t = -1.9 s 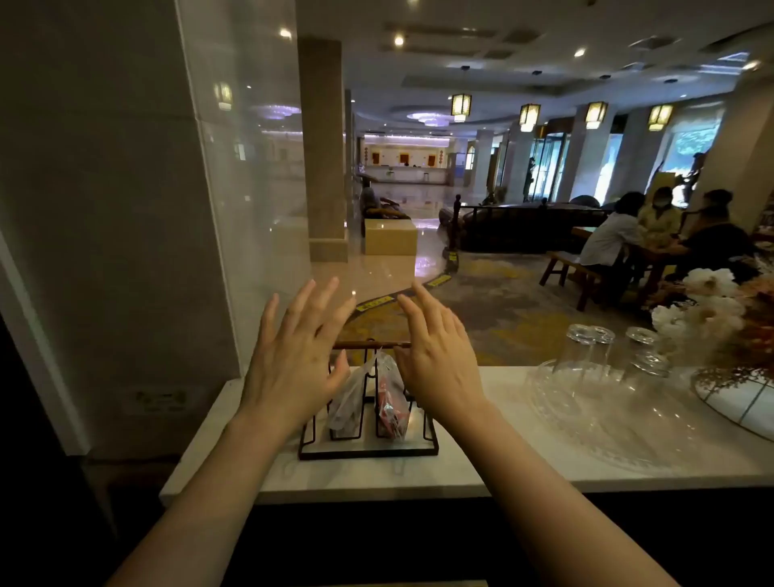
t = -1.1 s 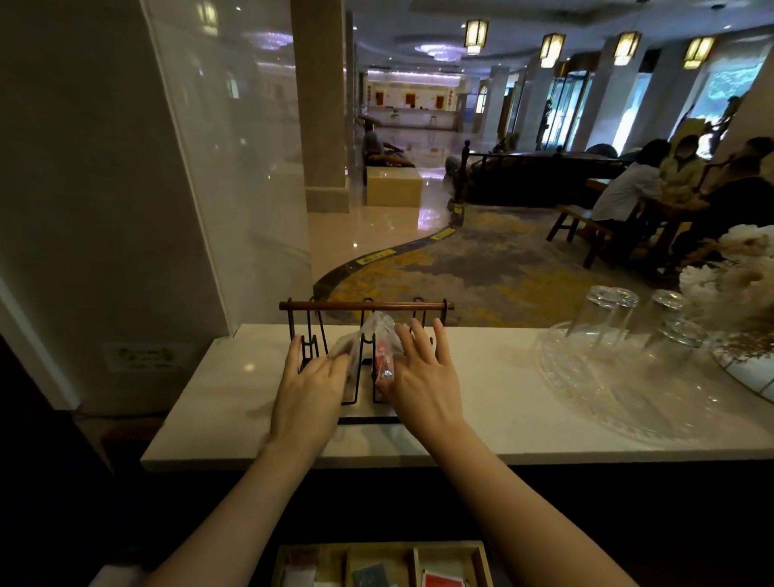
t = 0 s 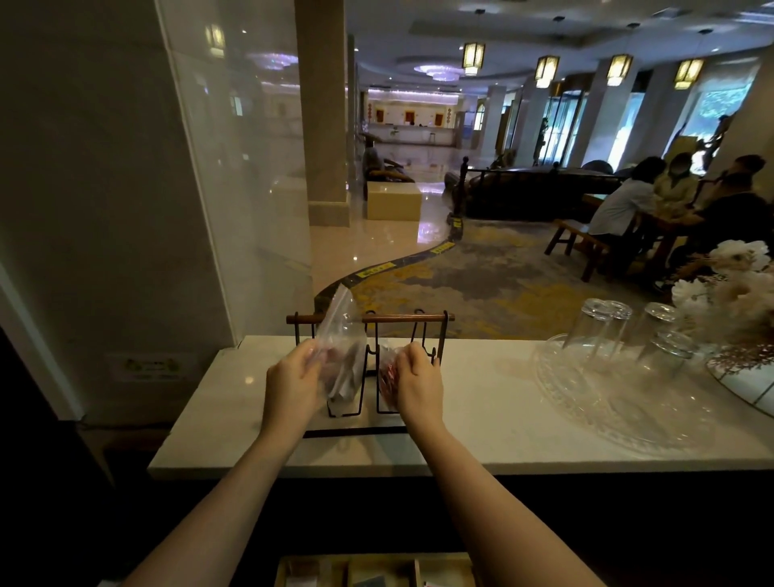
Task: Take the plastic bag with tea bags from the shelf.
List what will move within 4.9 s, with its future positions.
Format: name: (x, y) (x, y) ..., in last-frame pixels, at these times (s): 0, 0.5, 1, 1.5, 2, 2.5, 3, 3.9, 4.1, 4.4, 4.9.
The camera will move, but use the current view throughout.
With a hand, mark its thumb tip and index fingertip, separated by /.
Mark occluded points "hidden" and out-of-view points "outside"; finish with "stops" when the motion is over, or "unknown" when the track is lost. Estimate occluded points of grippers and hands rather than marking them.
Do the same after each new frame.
clear plastic bag of white and tan tea bags: (339, 351) (322, 376) (304, 390) (279, 415) (267, 426) (275, 417) (278, 418) (294, 430) (292, 439) (277, 498) outside
clear plastic bag for red tea bags: (389, 375) (394, 364) (341, 406) (321, 444) (317, 444) (320, 433) (324, 434) (333, 452) (332, 466) hidden hidden
clear plastic bag for dark green tea bags: hidden hidden (393, 369) (393, 369) (389, 375) (387, 366) (390, 365) (387, 357) (370, 423) (325, 548) outside
bunch of dark green tea bags: hidden hidden hidden hidden hidden hidden hidden hidden (367, 449) (313, 559) outside
bunch of red tea bags: (388, 380) (394, 367) (360, 407) (320, 454) (313, 449) (321, 436) (325, 438) (334, 455) (333, 469) hidden hidden
left hand: (320, 351)/(335, 347) (289, 362)/(306, 356) (282, 399)/(332, 381) (320, 412)/(348, 402) (308, 434)/(323, 419) (318, 423)/(331, 417) (323, 430)/(334, 422) (329, 438)/(346, 429) (325, 444)/(345, 440) (303, 489)/(343, 489) outside
right hand: (408, 352)/(398, 369) (414, 334)/(403, 354) (326, 388)/(331, 368) (290, 471)/(297, 399) (393, 381)/(383, 371) (391, 349)/(388, 366) (389, 369)/(380, 375) (415, 366)/(400, 348) (384, 359)/(379, 344) (301, 469)/(324, 424) outside/(308, 575)

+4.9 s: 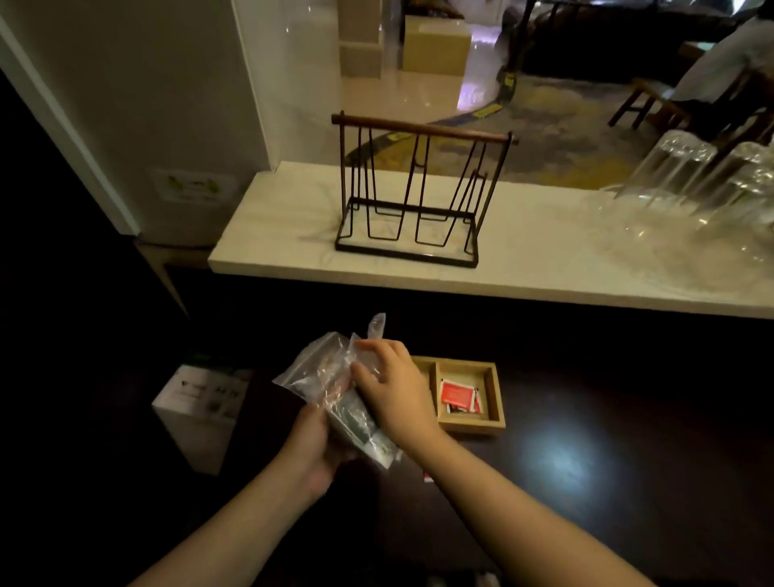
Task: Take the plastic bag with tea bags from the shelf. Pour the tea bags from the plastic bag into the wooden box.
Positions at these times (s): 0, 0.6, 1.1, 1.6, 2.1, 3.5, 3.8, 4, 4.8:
clear plastic bag of white and tan tea bags: (317, 373) (336, 453) (358, 456) (356, 463) stops
clear plastic bag for red tea bags: hidden hidden (399, 485) (421, 480) (427, 471) (428, 488) stops
clear plastic bag for dark green tea bags: (363, 411) (394, 494) (415, 491) (452, 484) (468, 460) (426, 466) (429, 466) (432, 467) (441, 449)
bunch of dark green tea bags: (359, 421) (394, 511) (414, 504) (453, 492) (462, 468) hidden hidden hidden (455, 471)
left hand: (347, 373)/(373, 380) (352, 469)/(357, 460) (332, 451)/(289, 413) (409, 542)/(428, 479) (418, 532)/(425, 471) (418, 423)/(411, 433) (412, 424)/(409, 436) (413, 423)/(412, 437) (397, 425)/(393, 430)
right hand: (350, 363)/(354, 342) (399, 452)/(388, 440) (417, 449)/(409, 426) (448, 436)/(464, 390) (475, 439)/(478, 425) (403, 442)/(409, 426) (401, 440)/(412, 429) (408, 443)/(410, 439) (463, 415)/(468, 417)

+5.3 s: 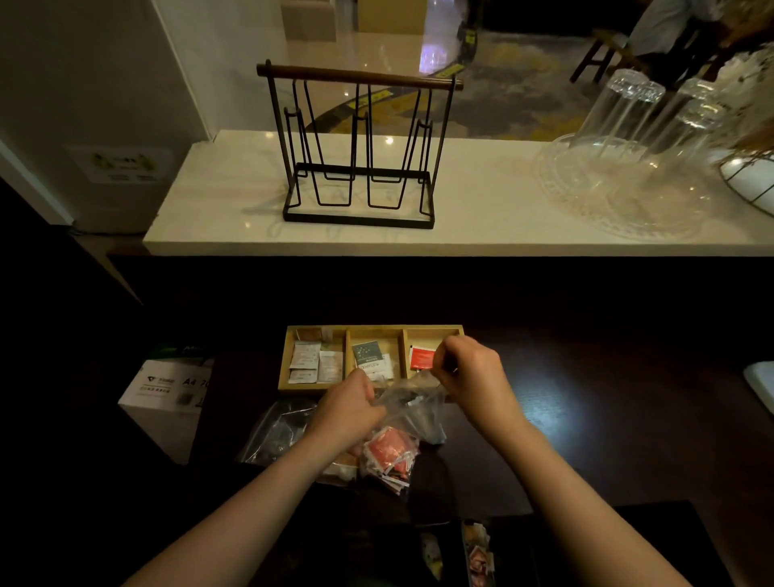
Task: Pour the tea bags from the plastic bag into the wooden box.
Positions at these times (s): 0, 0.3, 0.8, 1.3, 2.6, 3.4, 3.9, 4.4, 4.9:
clear plastic bag for dark green tea bags: (411, 409) (415, 399) (380, 402) (356, 355) (315, 322) (336, 304) (337, 293) (346, 326) (491, 344)
bunch of dark green tea bags: (423, 421) (419, 415) (384, 412) (368, 374) (342, 344) (372, 349) (376, 359) stops
left hand: (376, 405)/(372, 400) (387, 379)/(384, 376) (340, 336)/(347, 346) (332, 359)/(354, 375) (260, 286)/(250, 322) (304, 241)/(289, 277) (301, 242)/(292, 273) (284, 286)/(294, 303) (373, 386)/(374, 374)
right hand: (437, 369)/(441, 370) (417, 378)/(418, 371) (373, 359)/(368, 341) (327, 303)/(317, 282) (386, 320)/(387, 319) (394, 318)/(391, 320) (398, 318)/(396, 316) (407, 328)/(409, 334) (526, 378)/(528, 380)

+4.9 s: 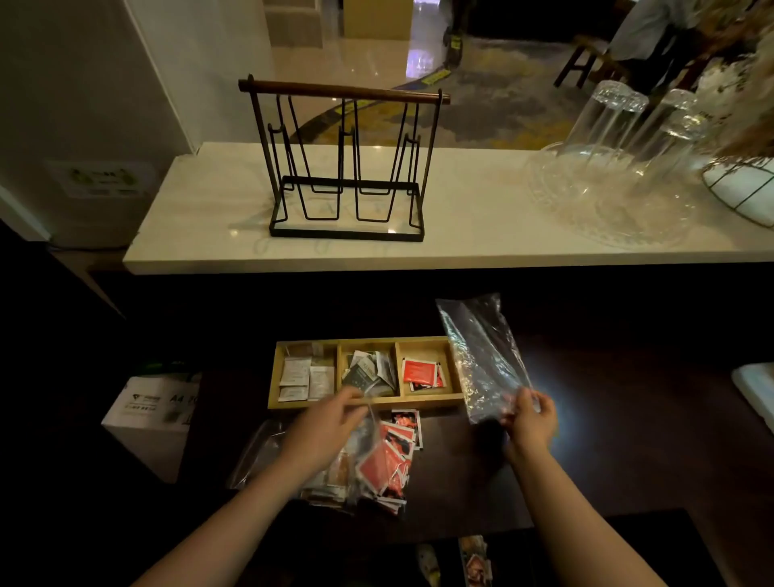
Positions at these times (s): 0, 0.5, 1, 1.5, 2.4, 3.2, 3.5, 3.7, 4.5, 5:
clear plastic bag for red tea bags: (381, 464) (386, 463) (380, 463) (372, 469) (376, 474) (375, 470) (375, 465) (377, 456) (367, 450) (364, 414)
clear plastic bag for dark green tea bags: (484, 357) (496, 399) (491, 392) (498, 419) stops
bunch of red tea bags: (383, 466) (388, 465) (386, 464) (382, 483) (385, 487) (383, 483) (384, 482) (388, 463) (368, 465) (354, 426)
left hand: (366, 405)/(366, 392) (364, 429)/(370, 422) (353, 434)/(349, 427) (350, 435)/(355, 441) (362, 432)/(362, 440) (357, 425)/(359, 436) (350, 423)/(352, 436) (327, 436)/(325, 431) (352, 416)/(353, 416) (333, 403)/(361, 429)
right hand: (520, 390)/(522, 392) (526, 433)/(530, 440) (499, 421)/(502, 403) (348, 437)/(352, 418) (352, 441)/(352, 427) (361, 433)/(357, 430) (366, 425)/(363, 431) (409, 407)/(404, 411) (358, 421)/(359, 379) (362, 364)/(365, 366)

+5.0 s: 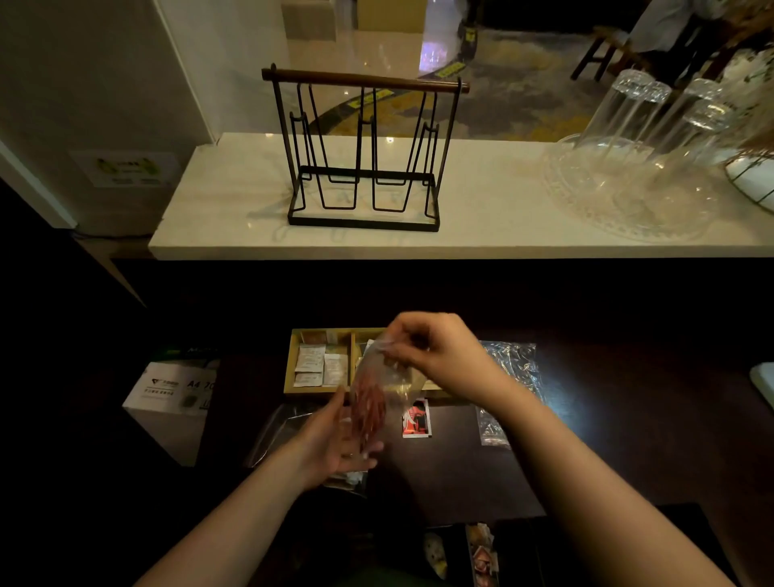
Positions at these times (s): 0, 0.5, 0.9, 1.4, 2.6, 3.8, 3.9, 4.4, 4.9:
clear plastic bag for red tea bags: (380, 397) (375, 350) (382, 337) (398, 324) (411, 319) (416, 334) (427, 340) (511, 384) (509, 386)
bunch of red tea bags: (369, 409) (356, 355) (365, 337) (421, 348) (438, 359) (440, 366) stops
left hand: (348, 388)/(375, 414) (322, 345)/(331, 358) (326, 310)/(324, 335) (344, 282)/(343, 310) (382, 264)/(378, 284) (356, 302)/(359, 305) (361, 311)/(364, 313) (353, 378)/(360, 376) (308, 374)/(309, 372)
right hand: (380, 348)/(382, 349) (433, 307)/(433, 305) (443, 323)/(441, 317) (447, 326)/(446, 317) (456, 333)/(453, 321) (474, 335)/(471, 319) (485, 340)/(483, 328) (538, 410)/(551, 391) (517, 419)/(532, 410)

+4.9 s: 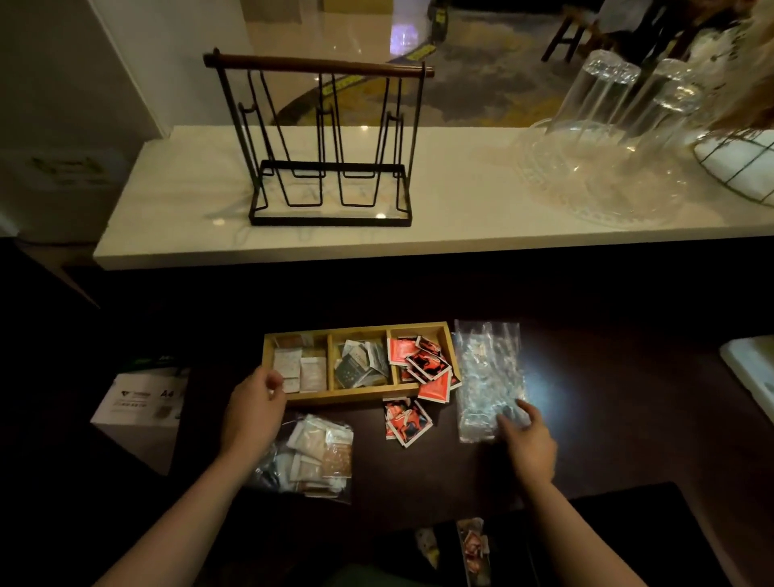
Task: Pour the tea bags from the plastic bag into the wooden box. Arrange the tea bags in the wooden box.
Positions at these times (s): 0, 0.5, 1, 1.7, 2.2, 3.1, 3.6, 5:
clear plastic bag of white and tan tea bags: (305, 458) (298, 460) (305, 461) (311, 471) (318, 458) (320, 460) (329, 443) (294, 435)
left hand: (281, 383)/(282, 381) (261, 430)/(253, 448) (287, 429)/(293, 427) (315, 415)/(321, 421) (315, 410)/(313, 420) (318, 401)/(319, 417) (304, 413)/(297, 419) (252, 398)/(265, 404)
right hand: (499, 413)/(513, 402) (439, 387)/(442, 377) (298, 423)/(290, 414) (314, 421)/(305, 406) (315, 425)/(304, 415) (318, 412)/(316, 409) (347, 407)/(344, 408) (270, 388)/(282, 383)

